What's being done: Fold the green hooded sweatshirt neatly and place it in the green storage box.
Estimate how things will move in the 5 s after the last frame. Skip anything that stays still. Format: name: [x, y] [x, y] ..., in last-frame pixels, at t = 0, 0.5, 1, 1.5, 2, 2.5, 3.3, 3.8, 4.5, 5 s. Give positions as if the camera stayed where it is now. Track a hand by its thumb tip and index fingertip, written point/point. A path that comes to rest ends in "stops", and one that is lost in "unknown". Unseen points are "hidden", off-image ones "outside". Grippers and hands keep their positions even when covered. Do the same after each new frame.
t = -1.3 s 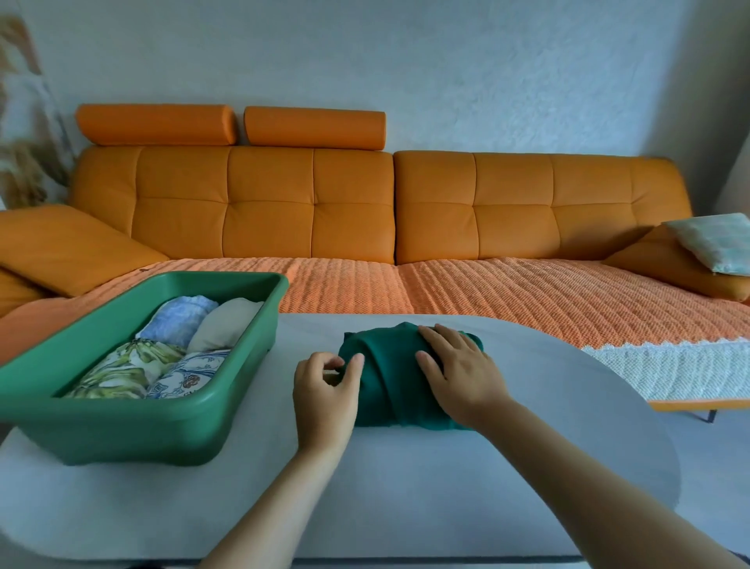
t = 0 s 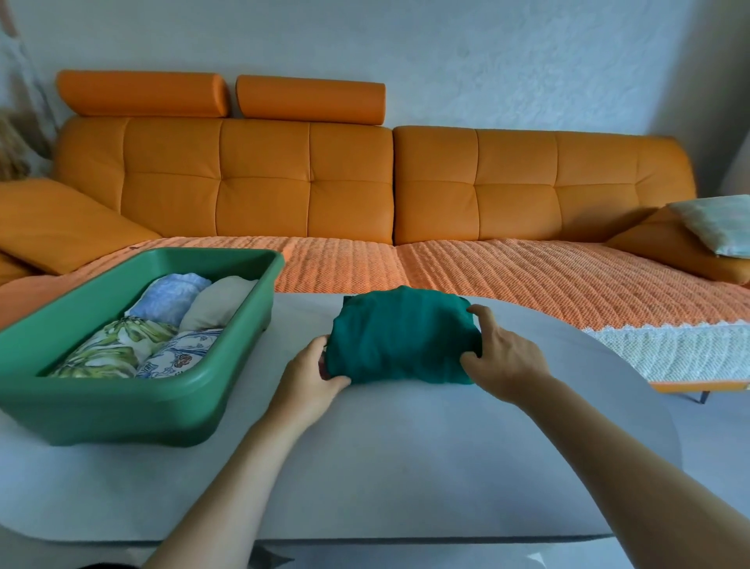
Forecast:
green hooded sweatshirt: [403, 337] [403, 337] [398, 365] [400, 370] [393, 369] [391, 353] [228, 233] [132, 304] [161, 325] [160, 325]
left hand: [349, 378]/[341, 345] [314, 343]/[322, 309] [438, 334]/[426, 308] [421, 419]/[410, 316] [400, 351]/[374, 312] [377, 324]/[357, 313] [185, 211]/[158, 186] [90, 279]/[103, 256] [142, 270]/[153, 267] [141, 261]/[149, 264]
right hand: [473, 350]/[471, 312] [491, 364]/[471, 353] [440, 314]/[428, 312] [420, 324]/[413, 303] [412, 337]/[419, 310] [385, 405]/[401, 314] [256, 290]/[226, 198] [116, 269]/[146, 257] [151, 274]/[199, 270] [153, 276]/[204, 257]

